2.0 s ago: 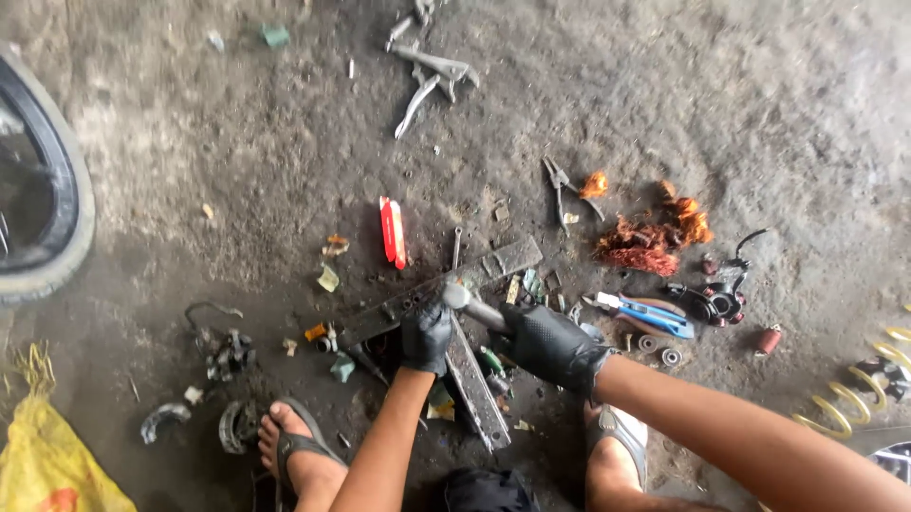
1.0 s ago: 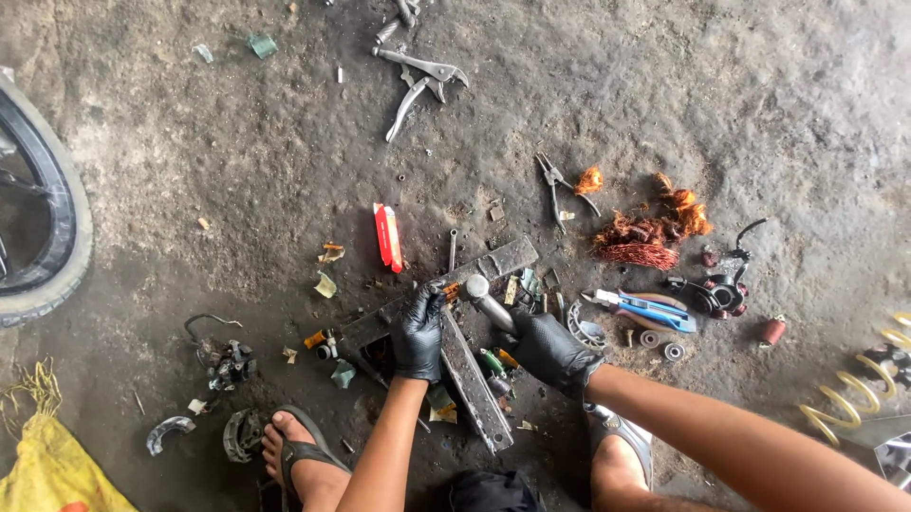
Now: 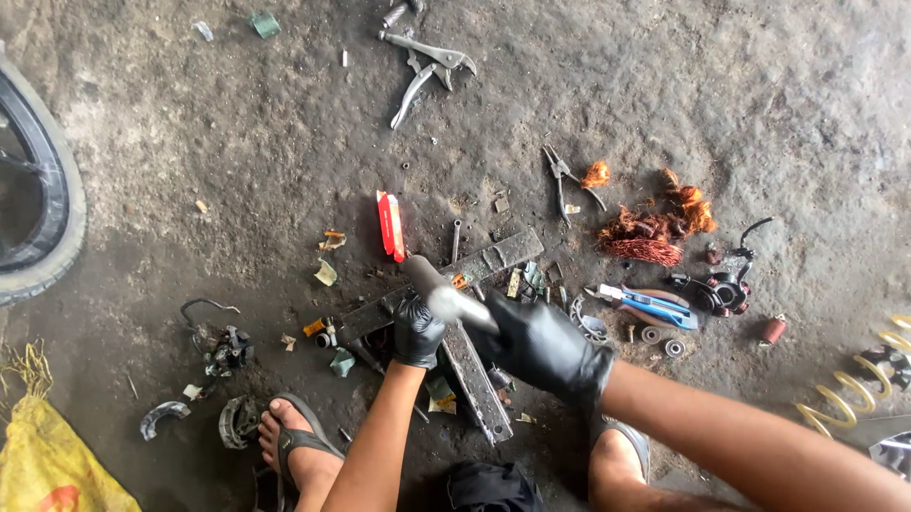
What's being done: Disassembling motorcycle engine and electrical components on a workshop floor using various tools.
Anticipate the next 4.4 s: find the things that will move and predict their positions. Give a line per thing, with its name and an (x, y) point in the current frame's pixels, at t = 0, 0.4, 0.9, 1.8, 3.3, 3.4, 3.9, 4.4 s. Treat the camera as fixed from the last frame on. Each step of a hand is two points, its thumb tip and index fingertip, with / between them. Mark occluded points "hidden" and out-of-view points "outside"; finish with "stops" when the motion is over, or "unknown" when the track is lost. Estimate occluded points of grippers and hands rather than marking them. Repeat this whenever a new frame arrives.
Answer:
steel hammer: (475, 314) (485, 335) (500, 308) (500, 311) (481, 325) (479, 326) (481, 316) (499, 305)
right hand: (483, 342)/(486, 322) (485, 350)/(482, 321) (496, 335)/(498, 307) (494, 334)/(509, 325) (489, 350)/(489, 327) (488, 349)/(490, 329) (483, 340)/(497, 326) (500, 336)/(504, 316)

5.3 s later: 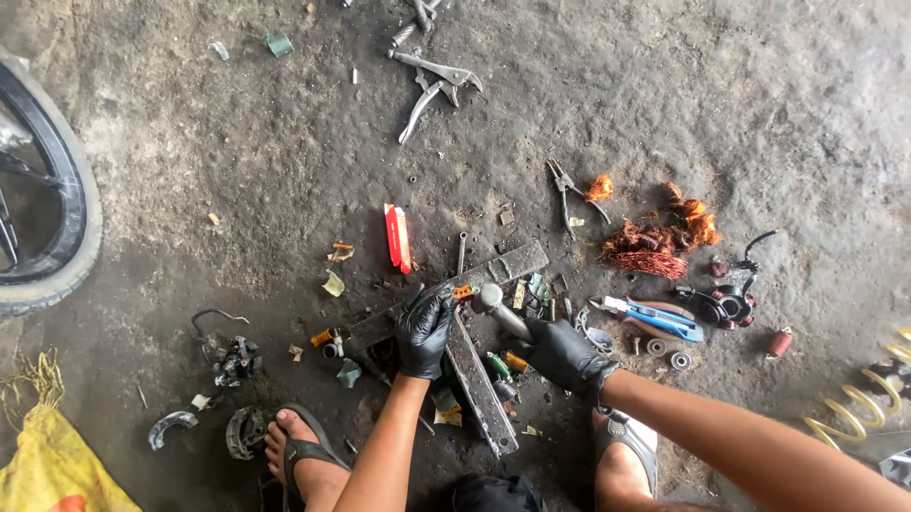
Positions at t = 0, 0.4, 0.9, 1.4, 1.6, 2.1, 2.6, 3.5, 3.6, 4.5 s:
steel hammer: (512, 320) (510, 315) (514, 321) (512, 313) (502, 304) (476, 297) (486, 305) (512, 300) (510, 300) (482, 283)
right hand: (510, 343)/(518, 335) (508, 341)/(516, 326) (516, 350)/(521, 333) (510, 339)/(517, 330) (500, 330)/(510, 322) (481, 325)/(487, 312) (488, 326)/(492, 310) (511, 322)/(518, 317) (511, 324)/(516, 318) (489, 299)/(493, 302)

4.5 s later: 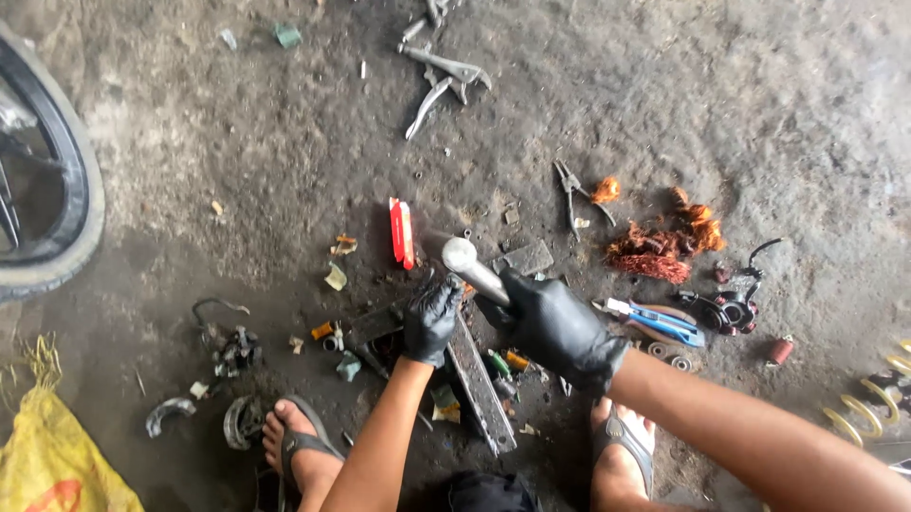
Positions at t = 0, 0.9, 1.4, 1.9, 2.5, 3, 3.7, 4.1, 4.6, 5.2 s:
steel hammer: (487, 282) (504, 295) (474, 290) (495, 289) (516, 287) (498, 291) (492, 282) (495, 283) (509, 280) (533, 294)
right hand: (493, 298)/(496, 301) (507, 322)/(520, 321) (485, 319)/(496, 311) (504, 320)/(502, 317) (516, 315)/(531, 314) (503, 318)/(514, 313) (501, 316)/(510, 309) (498, 312)/(501, 306) (513, 298)/(518, 303) (534, 316)/(550, 314)

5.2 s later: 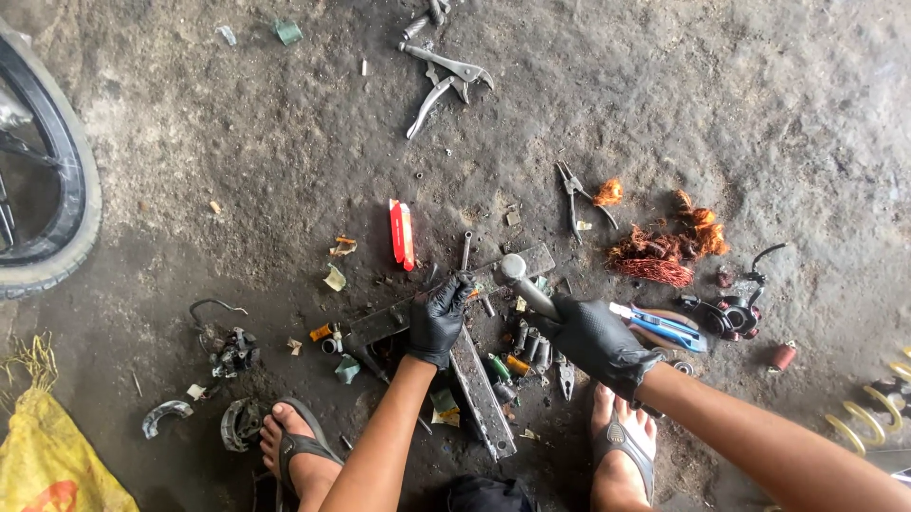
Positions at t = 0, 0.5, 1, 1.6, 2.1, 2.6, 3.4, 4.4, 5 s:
steel hammer: (535, 297) (512, 301) (505, 302) (501, 294) (506, 299) (566, 320) (553, 337) (482, 311) (489, 322)
short metal punch: (464, 280) (457, 277) hidden hidden hidden (443, 298) (451, 291) hidden hidden
left hand: (467, 287)/(466, 275) (462, 287)/(462, 275) (469, 289)/(470, 280) (461, 288)/(459, 280) (466, 287)/(465, 278) (434, 291)/(441, 285) (458, 295)/(457, 285) (451, 302)/(449, 296) (449, 304)/(447, 307)
right hand: (536, 320)/(552, 318) (517, 328)/(530, 324) (508, 329)/(519, 325) (504, 325)/(516, 315) (510, 325)/(524, 324) (574, 339)/(582, 322) (564, 357)/(566, 338) (490, 334)/(501, 322) (493, 346)/(505, 328)

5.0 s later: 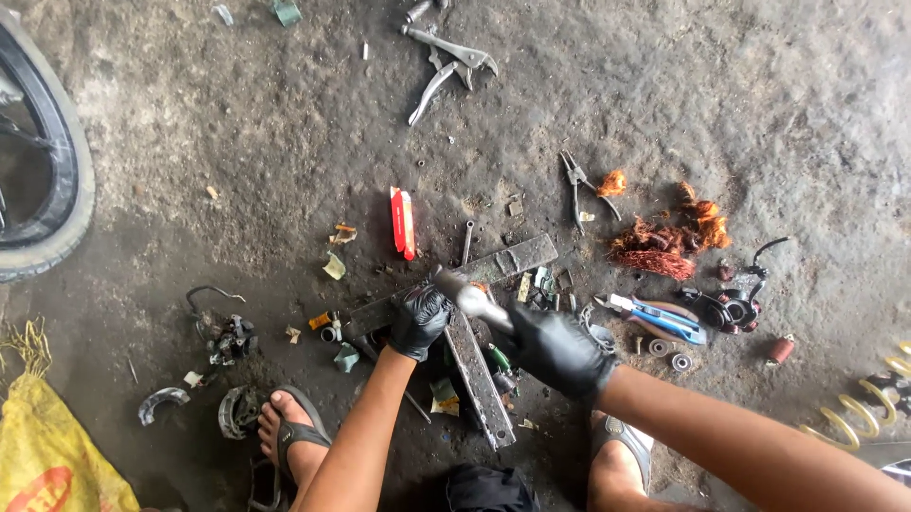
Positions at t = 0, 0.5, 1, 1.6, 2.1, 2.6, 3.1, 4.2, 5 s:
steel hammer: (491, 313) (482, 316) (528, 325) (532, 345) (521, 313) (516, 319) (528, 321) (499, 295) (593, 366)
short metal punch: hidden hidden (448, 277) (450, 278) (441, 283) (462, 278) (467, 280) hidden (468, 331)
left hand: (449, 295)/(447, 297) (452, 293)/(459, 283) (450, 287)/(450, 273) (452, 285)/(451, 278) (448, 286)/(446, 281) (465, 278)/(465, 276) (470, 284)/(470, 277) (471, 286)/(473, 277) (473, 327)/(479, 322)
right hand: (494, 336)/(507, 319) (492, 337)/(496, 334) (523, 344)/(527, 341) (526, 363)/(537, 357) (514, 336)/(521, 330) (521, 343)/(528, 341) (529, 344)/(538, 340) (506, 318)/(522, 313) (599, 370)/(600, 361)

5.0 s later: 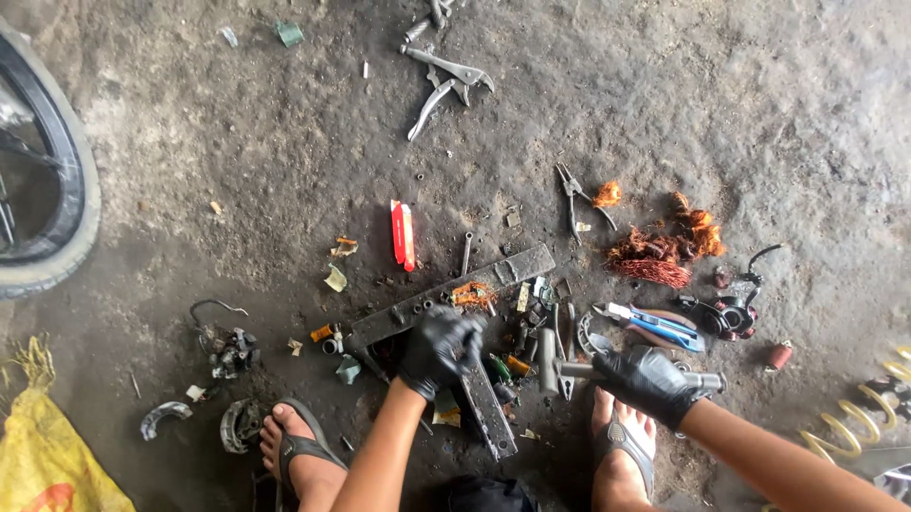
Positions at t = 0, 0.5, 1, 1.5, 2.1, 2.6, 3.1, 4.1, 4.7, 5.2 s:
steel hammer: (591, 371) (692, 398) stops
small copper-wound coil: (473, 296) (478, 295) (476, 296) (476, 301) (495, 309) (486, 298) (491, 304) (474, 296) (486, 307) (487, 310)
short metal punch: (468, 340) (498, 345) stops
left hand: (473, 335)/(479, 331) (475, 307)/(468, 277) (475, 308)/(471, 281) (482, 316)/(473, 286) (499, 319)/(494, 299) (484, 306)/(481, 288) (486, 308)/(488, 294) (469, 299)/(469, 292) (478, 312)/(483, 301) (479, 311)/(482, 292)
right hand: (599, 377)/(600, 368) (529, 330)/(527, 315) (483, 301)/(489, 300) (492, 312)/(488, 293) (505, 310)/(498, 302) (499, 309)/(499, 288) (502, 314)/(496, 307) (493, 305)/(494, 285) (504, 311)/(496, 301) (504, 305)/(506, 317)

